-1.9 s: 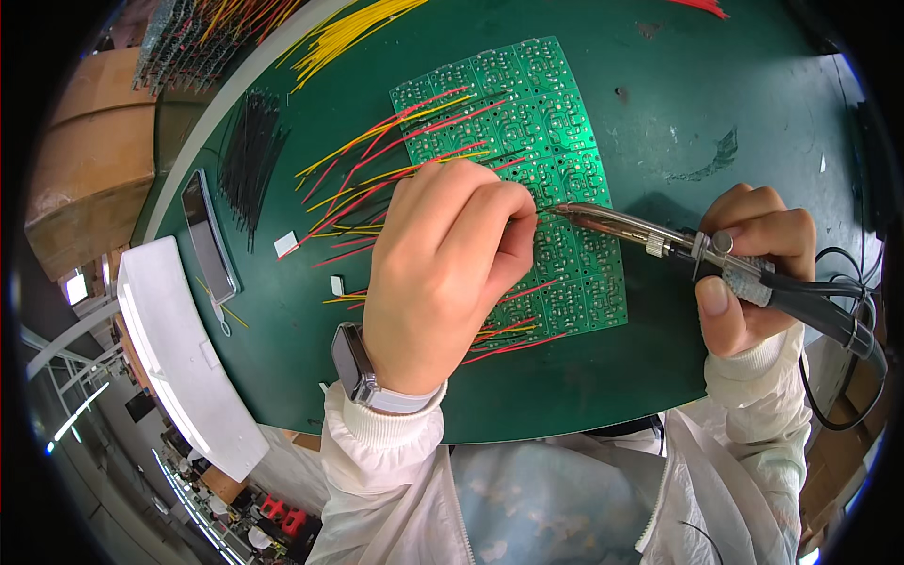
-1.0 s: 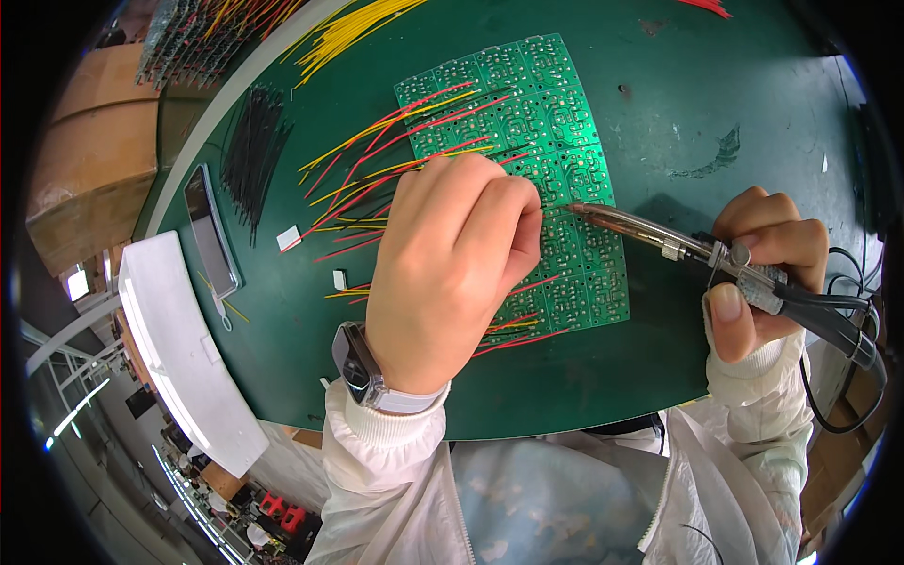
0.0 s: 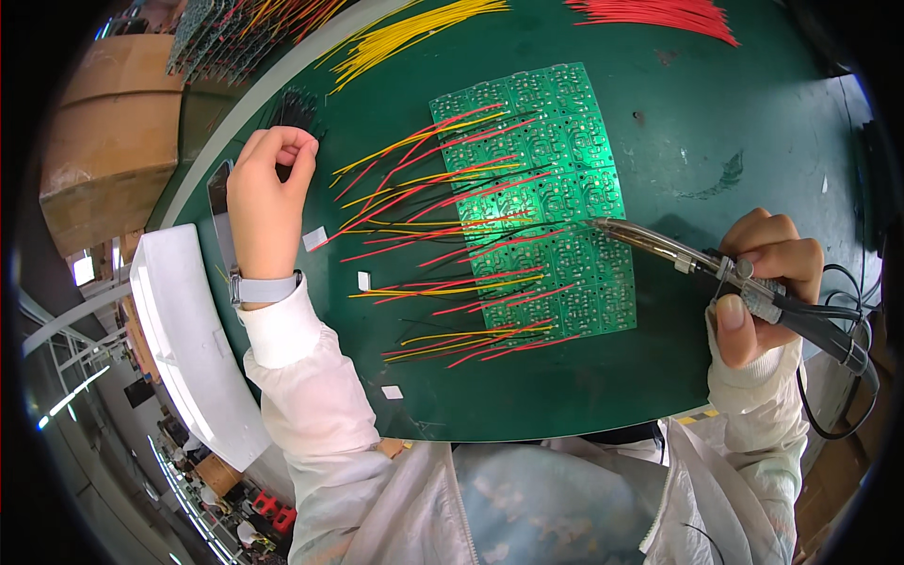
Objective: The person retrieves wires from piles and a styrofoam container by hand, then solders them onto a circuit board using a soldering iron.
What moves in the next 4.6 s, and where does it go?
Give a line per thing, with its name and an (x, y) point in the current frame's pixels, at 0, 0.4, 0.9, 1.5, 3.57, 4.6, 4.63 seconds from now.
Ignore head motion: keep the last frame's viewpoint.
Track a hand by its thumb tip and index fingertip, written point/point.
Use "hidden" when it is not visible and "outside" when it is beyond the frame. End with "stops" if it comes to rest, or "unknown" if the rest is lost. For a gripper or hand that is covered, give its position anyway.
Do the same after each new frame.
soldering iron with solder feeder: (729, 274) (728, 282) (726, 301) (723, 320) (708, 335) (723, 339) (724, 340)
black wire: (316, 140) (266, 138) (559, 285) (570, 274) stops
left hand: (309, 146)/(303, 146) (260, 149)/(261, 148) (527, 317)/(538, 292) (540, 285)/(546, 274) (533, 286)/(549, 275) stops

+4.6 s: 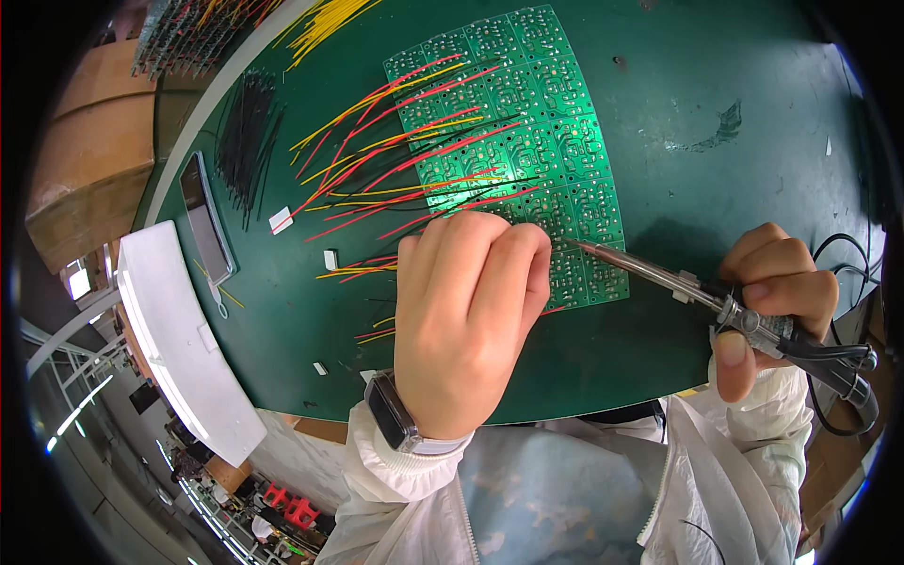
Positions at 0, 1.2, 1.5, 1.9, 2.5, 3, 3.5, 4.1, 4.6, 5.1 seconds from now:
soldering iron with solder feeder: (732, 312) (761, 286) (758, 267) (758, 273) (751, 278) (755, 280) (737, 314) (736, 316) (728, 317) (724, 326)
black wire: (555, 244) (463, 220) stops
black wire: hidden hidden hidden hidden (254, 122) (572, 275) (567, 272) (574, 265) stops
left hand: (508, 257)/(526, 243) (541, 299)/(487, 222) (466, 230)/(416, 172) (276, 130)/(269, 128) (247, 127)/(242, 130) (529, 278)/(539, 269) (530, 267)/(537, 261) (540, 268)/(544, 261) (538, 267)/(542, 261) (531, 266)/(541, 259)
right hand: (709, 350)/(761, 299) (748, 321)/(796, 278) (751, 303)/(798, 268) (742, 307)/(792, 270) (735, 312)/(788, 270) (733, 313)/(786, 276) (719, 344)/(767, 301) (719, 353)/(764, 306) (712, 356)/(756, 307) (706, 361)/(755, 314)

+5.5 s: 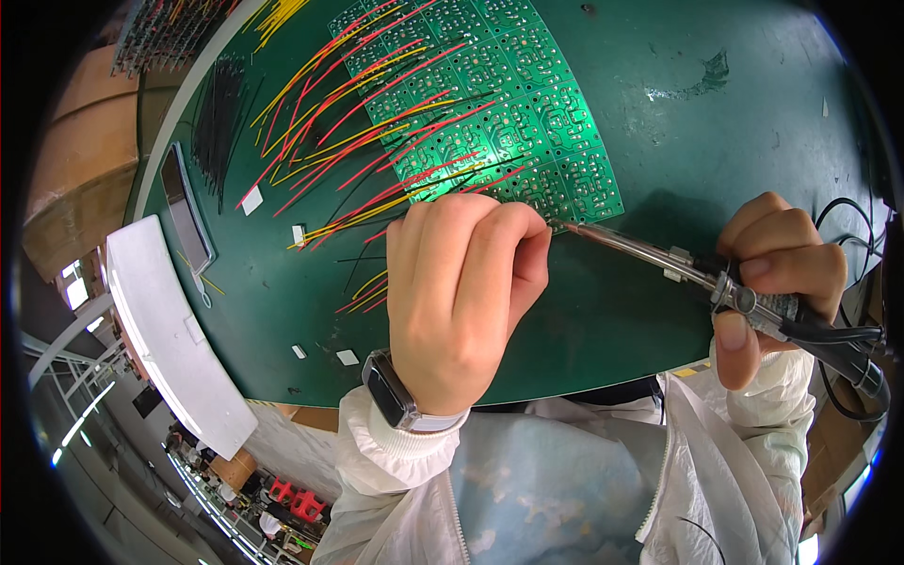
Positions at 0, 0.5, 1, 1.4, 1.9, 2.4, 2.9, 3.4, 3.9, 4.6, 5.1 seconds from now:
soldering iron with solder feeder: (730, 291) (728, 290) (726, 287) (723, 290) (724, 293) (722, 295) (720, 295) (731, 296) (747, 295) (783, 185) (767, 144)
green circuit board panel: (479, 103) (479, 103) (479, 103) (479, 103) (479, 103) (479, 103) (479, 103) (479, 103) (479, 103) (482, 111) (502, 176)
left hand: (509, 235)/(527, 229) (514, 238)/(524, 231) (510, 232)/(522, 221) (513, 240)/(524, 226) (515, 243)/(521, 228) (513, 241)/(523, 225) (511, 242)/(522, 226) (513, 242)/(523, 225) (518, 247)/(521, 227) (455, 6)/outside (488, 71)/(466, 17)
right hand: (712, 333)/(764, 277) (710, 334)/(763, 277) (706, 332)/(758, 276) (705, 328)/(758, 278) (705, 330)/(759, 280) (703, 332)/(757, 282) (701, 332)/(755, 283) (712, 334)/(765, 282) (725, 322)/(780, 283) (740, 179)/(814, 176) (725, 107)/(770, 95)

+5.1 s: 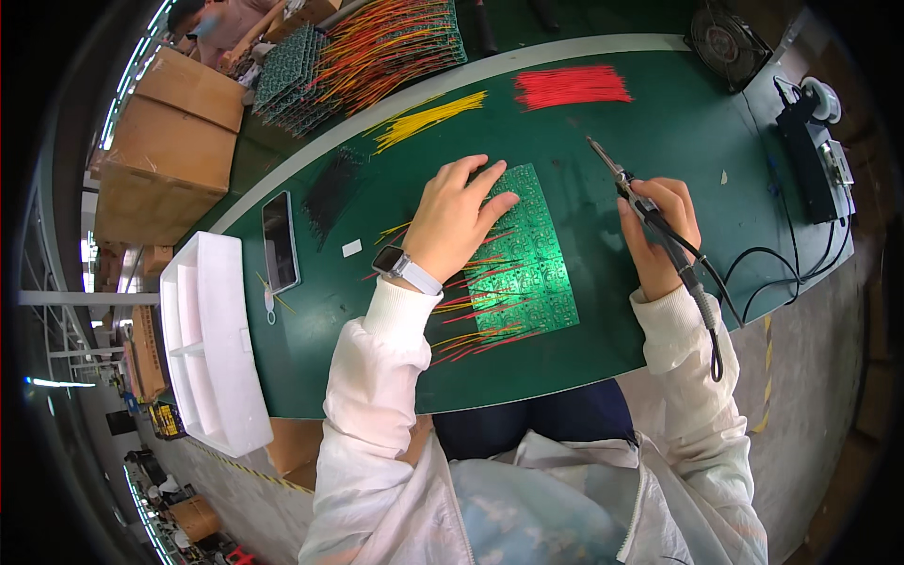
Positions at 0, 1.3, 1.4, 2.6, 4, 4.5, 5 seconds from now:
soldering iron with solder feeder: (644, 212) (633, 214) (633, 214) (635, 220) (593, 212) stops
yellow wire: hidden (469, 97) (464, 99) (457, 142) (483, 203) (483, 203) (493, 202)
left hand: (505, 197)/(496, 166) (465, 96)/(459, 87) (460, 101)/(454, 92) (480, 143)/(480, 133) (494, 200)/(494, 190) stops

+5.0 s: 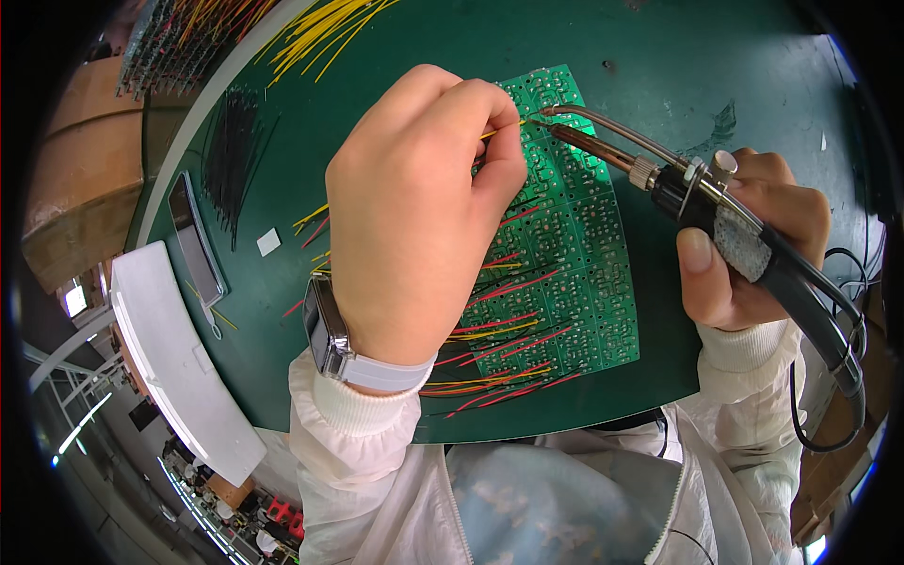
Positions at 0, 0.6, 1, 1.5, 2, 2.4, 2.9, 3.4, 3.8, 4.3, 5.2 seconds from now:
soldering iron with solder feeder: (694, 196) (696, 197) (693, 197) (700, 200) (718, 212) (726, 209) (738, 230) (725, 259) (715, 261) stops
yellow wire: (484, 136) (499, 129) (510, 125) (525, 121) (374, 178) stops
yellow wire: hidden hidden hidden hidden hidden outside (527, 182) (545, 189) (543, 186) (543, 187) (509, 201)
right hand: (664, 245)/(739, 187) (671, 249)/(745, 191) (665, 247)/(741, 190) (674, 247)/(750, 196) (693, 248)/(765, 203) (703, 245)/(770, 202) (714, 268)/(784, 221) (702, 297)/(767, 247) (695, 298)/(759, 249) (689, 300)/(755, 253) (693, 309)/(758, 272)

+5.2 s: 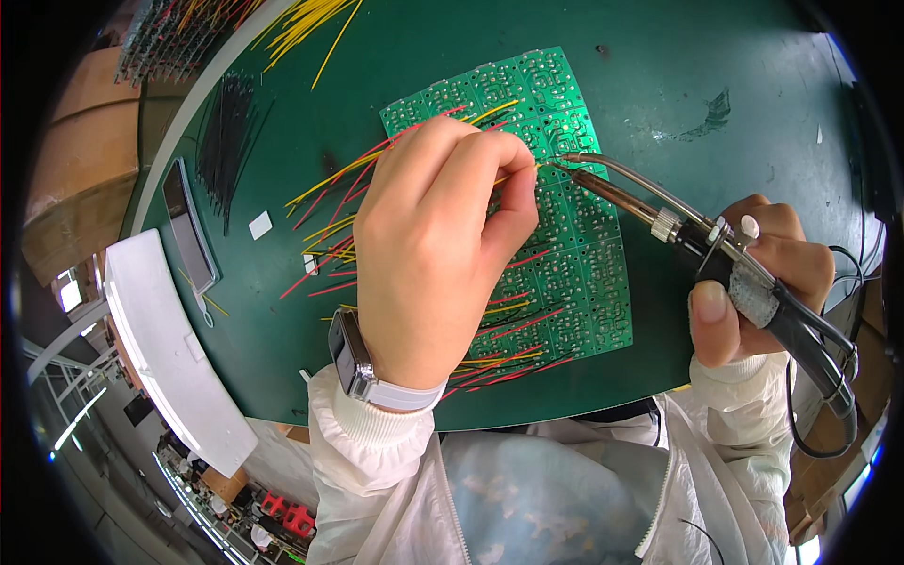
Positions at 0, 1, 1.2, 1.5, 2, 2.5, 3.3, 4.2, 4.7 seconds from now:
soldering iron with solder feeder: (709, 249) (741, 239) (737, 237) (723, 233) (726, 234) (722, 220) (716, 238) (699, 233) (697, 236)
green circuit board panel: (514, 208) (501, 189) (493, 186) stops
yellow wire: (503, 179) (394, 192) stops
yellow wire: (343, 30) (343, 30) (343, 30) outside outside (454, 368) (529, 160) (535, 158) (537, 158)
left hand: (494, 175)/(500, 163) (571, 321)/(546, 244) (550, 300)/(539, 203) outside outside (567, 386)/(584, 377) (493, 172)/(498, 155) stops
right hand: (689, 291)/(753, 254) (717, 271)/(783, 237) (713, 268)/(778, 235) (697, 264)/(761, 235) (703, 264)/(764, 237) (696, 245)/(766, 217) (695, 270)/(759, 230) (676, 268)/(739, 223) (674, 278)/(740, 233)

